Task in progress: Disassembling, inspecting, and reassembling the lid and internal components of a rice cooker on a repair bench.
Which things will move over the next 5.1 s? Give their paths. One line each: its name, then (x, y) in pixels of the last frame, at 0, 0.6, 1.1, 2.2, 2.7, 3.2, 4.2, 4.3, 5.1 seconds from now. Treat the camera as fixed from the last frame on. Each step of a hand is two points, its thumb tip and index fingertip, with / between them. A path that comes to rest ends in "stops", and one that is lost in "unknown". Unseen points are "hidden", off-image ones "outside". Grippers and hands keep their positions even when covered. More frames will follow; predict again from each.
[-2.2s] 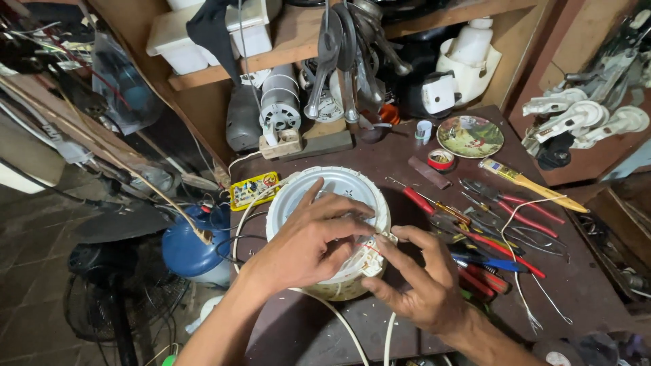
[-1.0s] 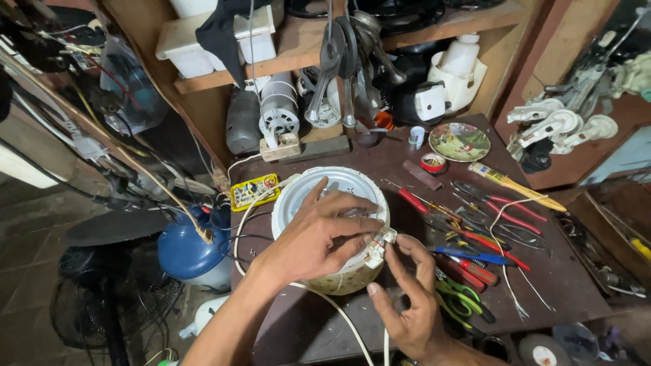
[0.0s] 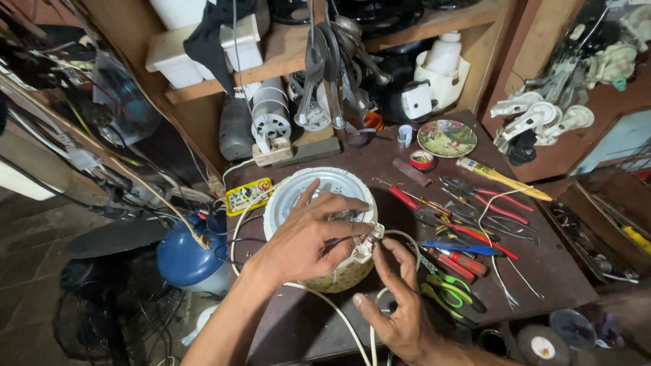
white rice cooker lid with handle: hidden hidden outside outside outside outside (346, 292) (361, 292) (412, 102)
left hand: (347, 241)/(372, 235) (346, 242)/(371, 234) (249, 188)/(270, 182) outside outside outside (262, 311)/(254, 271) (266, 307)/(264, 273) (207, 170)/(223, 163)
right hand: (360, 298)/(375, 247) (373, 284)/(377, 251) (351, 285)/(386, 224) unknown

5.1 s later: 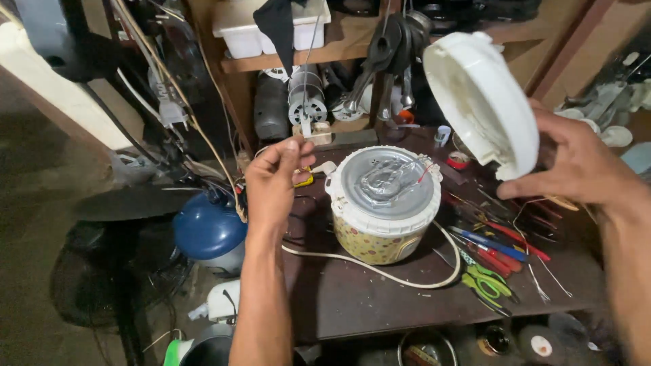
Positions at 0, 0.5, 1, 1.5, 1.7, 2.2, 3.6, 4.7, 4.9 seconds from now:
yellow floral rice cooker body: (384, 201) (384, 201) (384, 201) (376, 210) (380, 208) (381, 215) (398, 207) (400, 200) (399, 196)
white rice cooker lid with handle: (481, 106) (391, 159) (395, 165) (417, 157) (453, 131) (473, 178) (441, 127) (414, 141) (408, 150)
left hand: (297, 146)/(307, 142) (326, 169)/(320, 154) (320, 184)/(323, 164) (349, 232)/(339, 171) (352, 230)/(332, 164) (357, 249)/(331, 181) (416, 227)/(386, 159) (405, 218)/(379, 154) (408, 214)/(384, 153)
right hand: (510, 199)/(499, 120) (436, 205)/(395, 154) (441, 212)/(400, 159) (453, 216)/(423, 155) (452, 201)/(461, 141) (439, 236)/(475, 188) (451, 186)/(434, 151) (444, 188)/(438, 120) (444, 192)/(443, 122)

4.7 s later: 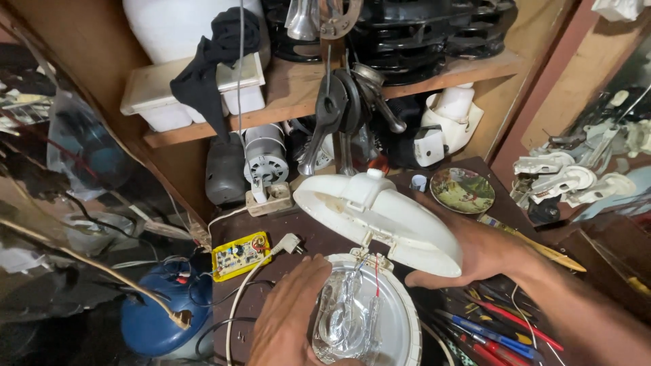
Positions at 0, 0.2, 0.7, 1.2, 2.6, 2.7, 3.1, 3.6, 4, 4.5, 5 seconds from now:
yellow floral rice cooker body: (361, 316) (360, 316) (362, 324) (358, 342) (344, 360) stops
white rice cooker lid with handle: (377, 221) (373, 225) (362, 252) (358, 274) (341, 276) (342, 273) (343, 280) (334, 299) (318, 325) (302, 354) (312, 365)
left hand: (365, 358)/(326, 261) (367, 358)/(330, 264) outside/(326, 264) (366, 362)/(302, 255) (276, 325)/(292, 296) (309, 347)/(310, 316) outside/(357, 264) (246, 325)/(245, 302) (238, 342)/(251, 274) outside/(245, 296) outside/(244, 312)
right hand: (419, 287)/(402, 198) (421, 285)/(410, 196) (427, 303)/(373, 207) (409, 319)/(362, 216) (392, 356)/(343, 232) (393, 353)/(345, 231) (404, 355)/(352, 226) outside/(342, 237) outside/(352, 244) outside/(352, 256) outside/(358, 279)

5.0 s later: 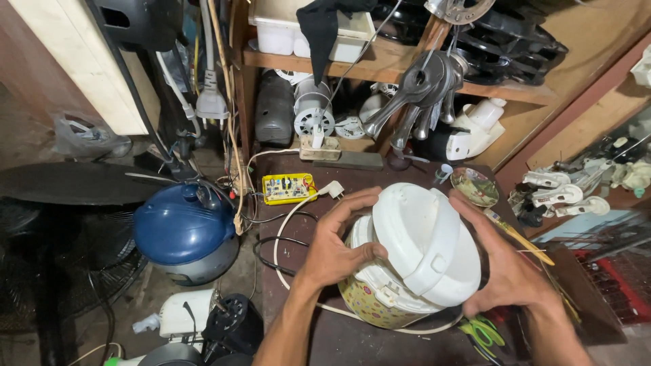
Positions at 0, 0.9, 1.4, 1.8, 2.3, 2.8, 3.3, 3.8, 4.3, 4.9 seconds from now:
yellow floral rice cooker body: (395, 285) (395, 285) (411, 254) stops
white rice cooker lid with handle: (426, 244) (586, 290) (508, 333) (500, 330) (515, 326) (521, 327) stops
left hand: (385, 253)/(378, 198) (443, 226)/(436, 179) (413, 300)/(405, 202) (425, 300)/(403, 217) (441, 294)/(399, 227) (451, 212)/(422, 210) (435, 210)/(431, 220) (441, 208)/(435, 215) (427, 221)/(430, 215) (437, 199)/(430, 213)
right hand: (470, 312)/(454, 200) (562, 235)/(516, 214) (497, 290)/(467, 251) (476, 299)/(458, 250) (479, 295)/(458, 241) (482, 294)/(460, 239) (484, 297)/(462, 241) (483, 298)/(462, 239) (481, 298)/(461, 239) (487, 296)/(462, 242)

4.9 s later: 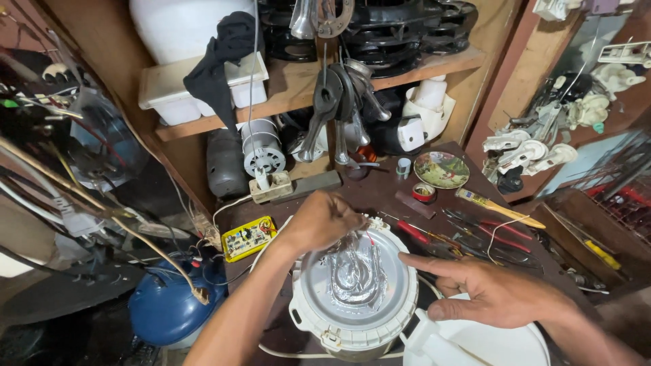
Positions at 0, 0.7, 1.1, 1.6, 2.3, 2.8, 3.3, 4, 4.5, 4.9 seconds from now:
white rice cooker lid with handle: (475, 341) (472, 342) (471, 342) (481, 335) (462, 264) (457, 256) (464, 260) (462, 262) stops
left hand: (363, 219)/(355, 238) (363, 228)/(363, 226) (363, 227)/(359, 241) (358, 229)/(355, 241) (362, 225)/(360, 227) (361, 226)/(359, 224) (347, 251)/(345, 234) (353, 241)/(347, 225) (347, 256)/(352, 247) (347, 256)/(353, 250)
right hand: (430, 313)/(399, 257) (426, 317)/(398, 257) (427, 315)/(398, 255) (437, 304)/(404, 248) (403, 248)/(371, 217) (394, 244)/(364, 224) (399, 238)/(369, 225) (401, 239)/(371, 225) (400, 239)/(368, 226) (402, 242)/(367, 229)

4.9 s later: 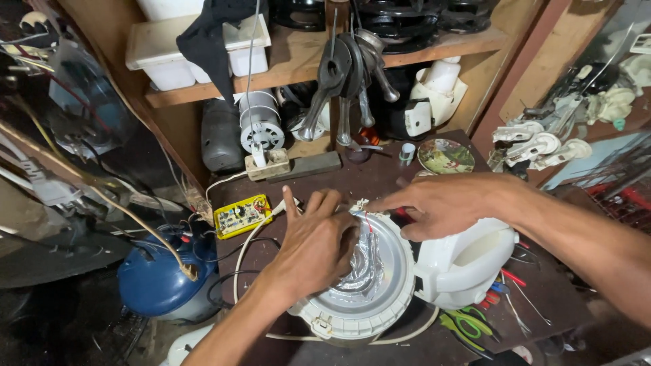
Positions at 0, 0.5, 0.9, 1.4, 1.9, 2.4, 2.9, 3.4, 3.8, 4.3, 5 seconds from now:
white rice cooker lid with handle: (465, 259) (467, 264) (464, 263) (465, 265) (470, 269) (467, 270) (468, 269) (475, 274) stops
left hand: (347, 242)/(354, 237) (352, 233)/(346, 229) (352, 233)/(343, 229) (351, 232)/(342, 226) (348, 244)/(341, 239) (325, 251)/(341, 241) (328, 265)/(340, 261) (300, 257)/(328, 241) (320, 268)/(333, 239) (343, 246)/(349, 235) (348, 261)/(356, 246)

